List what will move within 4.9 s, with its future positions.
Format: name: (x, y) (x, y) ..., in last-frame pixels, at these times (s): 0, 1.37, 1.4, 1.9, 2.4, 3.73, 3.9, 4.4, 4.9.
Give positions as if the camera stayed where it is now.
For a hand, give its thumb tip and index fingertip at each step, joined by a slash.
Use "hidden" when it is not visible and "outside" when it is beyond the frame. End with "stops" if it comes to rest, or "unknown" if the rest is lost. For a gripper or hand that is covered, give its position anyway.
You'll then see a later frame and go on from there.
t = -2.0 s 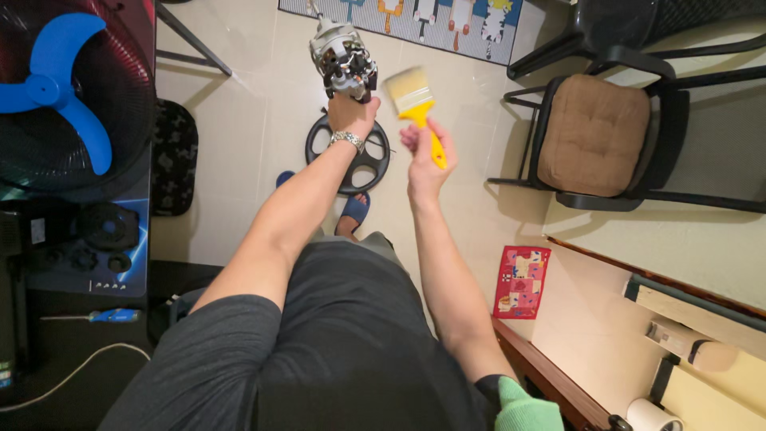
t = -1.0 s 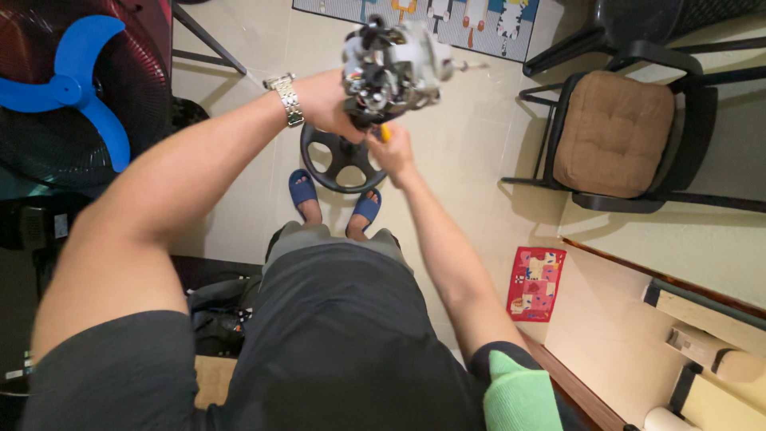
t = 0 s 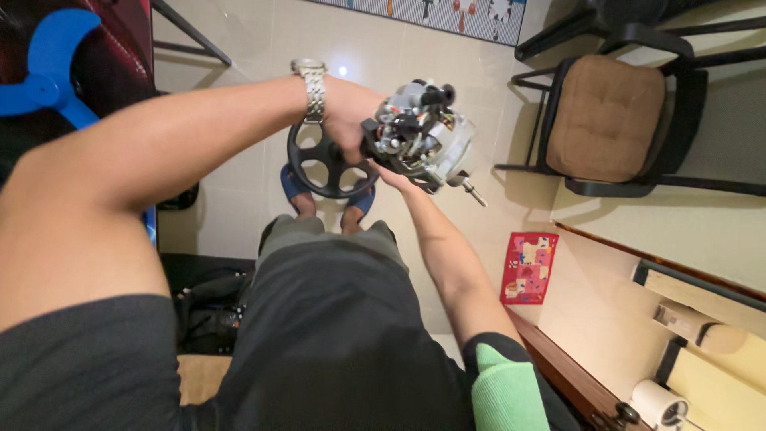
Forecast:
pedestal fan stand with exposed motor: (413, 138) (385, 131) (384, 125) (373, 116) stops
yellow-handled paintbrush: hidden (523, 142) (519, 141) (477, 137) (350, 184) (71, 228) (95, 263) (110, 334) (115, 336)
left hand: (355, 163)/(379, 154) (347, 126)/(369, 123) (347, 123)/(372, 117) (334, 110)/(338, 67) (240, 166)/(281, 137) (104, 251)/(92, 238) (110, 264)/(126, 259) (127, 324)/(126, 335) (130, 332)/(128, 342)
right hand: (360, 163)/(363, 160) (504, 139)/(511, 142) (501, 137)/(508, 141) (469, 129)/(472, 132) (363, 192)/(358, 189) (126, 238)/(111, 230) (132, 266)/(114, 261) (150, 278)/(144, 267) (160, 265)/(159, 251)

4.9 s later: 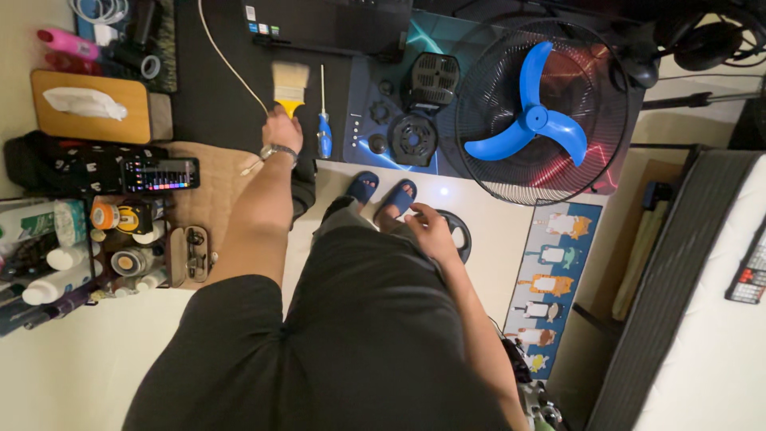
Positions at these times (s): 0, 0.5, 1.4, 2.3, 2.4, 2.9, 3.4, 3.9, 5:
black fan grille with blue blade: (536, 117) (536, 117) (536, 117) (543, 119) (538, 120) (538, 124) (559, 133) (564, 128) (564, 128)
left hand: (295, 119)/(281, 113) (336, 126)/(320, 117) (462, 231)/(482, 207) (454, 168)/(433, 152) (455, 164)/(436, 149) (468, 160)/(458, 140) (492, 169)/(475, 146) (449, 123)/(417, 75) (432, 141)/(432, 95)
right hand: (407, 218)/(412, 207) (408, 222)/(413, 210) (476, 208)/(438, 189) (612, 188)/(627, 186) (614, 175)/(628, 174) (605, 171)/(609, 156) (638, 166)/(648, 153) (494, 141)/(506, 111) (460, 176)/(462, 155)

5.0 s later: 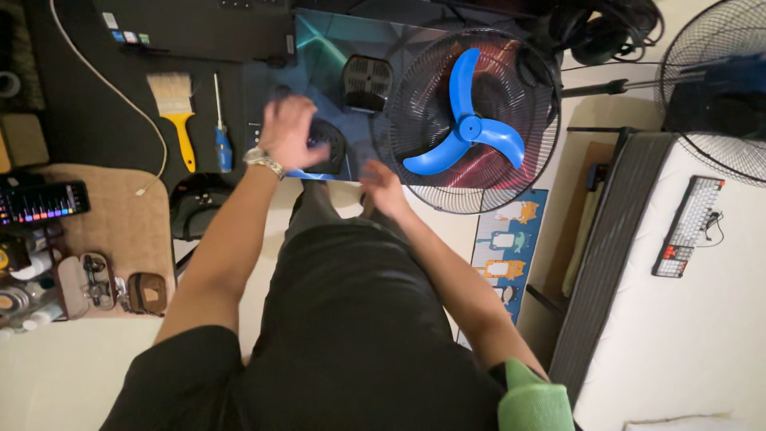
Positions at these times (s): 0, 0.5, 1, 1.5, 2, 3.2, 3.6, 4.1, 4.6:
round black motor faceplate: (323, 148) (358, 152) stops
black notched lock nut: (292, 121) (292, 121) (292, 121) (292, 121) (292, 121) (322, 126) stops
small black knob: (283, 93) (283, 93) (283, 93) (283, 93) (283, 93) (283, 93) (283, 93) (285, 94) (320, 95)
left hand: (324, 151)/(313, 105) (345, 185)/(360, 128) (303, 137)/(287, 115) (292, 135)/(282, 109) (306, 152)/(295, 121) (326, 134)/(321, 110) (326, 138)/(321, 115) (290, 102)/(282, 84) (318, 103)/(313, 87)
right hand: (366, 183)/(367, 160) (370, 194)/(372, 185) (368, 200)/(368, 185) (304, 187)/(308, 169) (341, 210)/(342, 196) (374, 213)/(378, 201) (377, 214)/(379, 202) (377, 215)/(378, 202) (382, 219)/(386, 209)

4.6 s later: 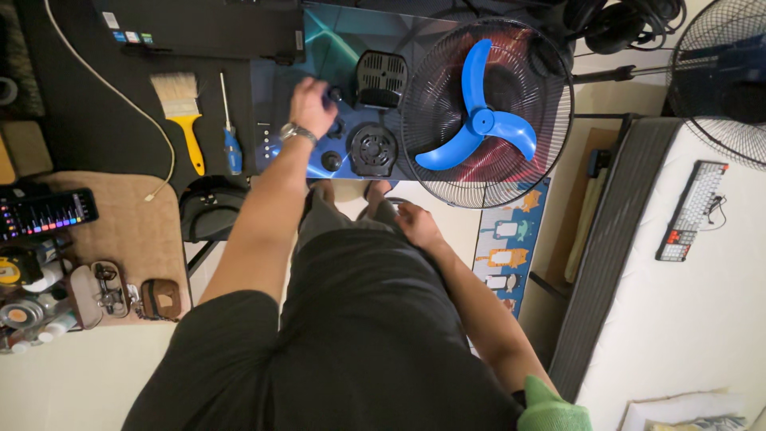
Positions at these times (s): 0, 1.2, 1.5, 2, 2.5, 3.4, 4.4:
pedestal fan stand with exposed motor: hidden hidden hidden hidden hidden (452, 377) (452, 357)
left hand: (330, 102)/(324, 86) (463, 204)/(463, 162) (466, 169)/(478, 103) (214, 164)/(240, 118) (262, 114)/(253, 81) (397, 276)/(391, 262) (444, 353)/(454, 348)
right hand: (397, 218)/(400, 208) (456, 189)/(466, 128) (492, 187)/(453, 148) (603, 153)/(574, 116) (572, 144)/(549, 117) (366, 312)/(358, 315) (335, 401)/(326, 405)

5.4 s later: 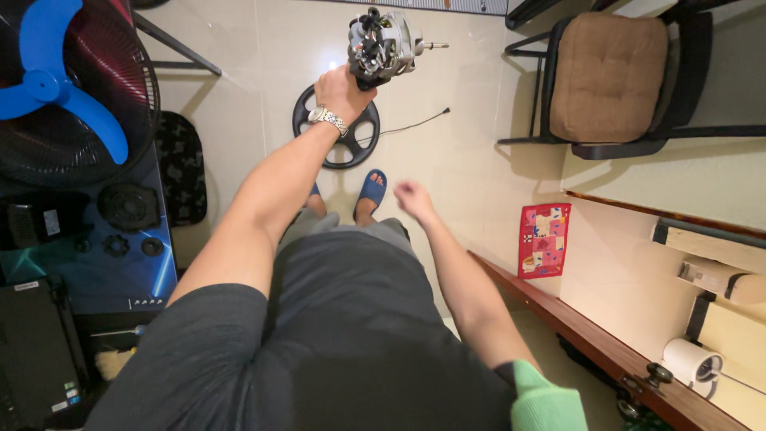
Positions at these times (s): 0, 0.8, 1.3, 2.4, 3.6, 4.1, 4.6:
pedestal fan stand with exposed motor: (378, 50) (377, 78) (417, 66) (402, 63) (363, 30) (354, 33) (354, 33)
left hand: (372, 89)/(359, 81) (337, 122)/(341, 102) (350, 117)/(350, 115) outside (350, 82)/(349, 53) (168, 293)/(168, 294) (148, 320)/(153, 327)
right hand: (392, 187)/(392, 188) (342, 117)/(342, 103) (361, 115)/(360, 101) (363, 113)/(363, 99) (331, 63)/(326, 54) (332, 127)/(335, 117) (302, 210)/(305, 199)

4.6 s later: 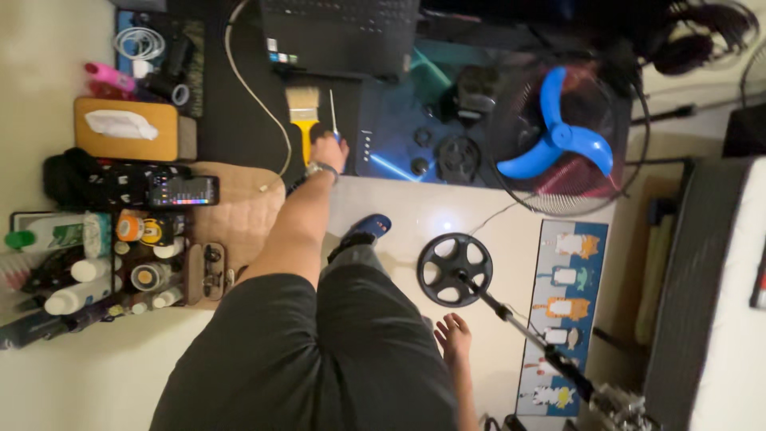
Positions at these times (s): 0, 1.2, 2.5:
pedestal fan stand with exposed motor: (613, 405) (613, 405) (587, 376)
blue-handled screwdriver: (336, 133) (463, 250) (522, 397)
left hand: (344, 141)/(333, 140) (444, 211)/(445, 175) (554, 349)/(566, 354)
right hand: (448, 311)/(449, 307) (463, 253)/(449, 253) (516, 403)/(515, 394)

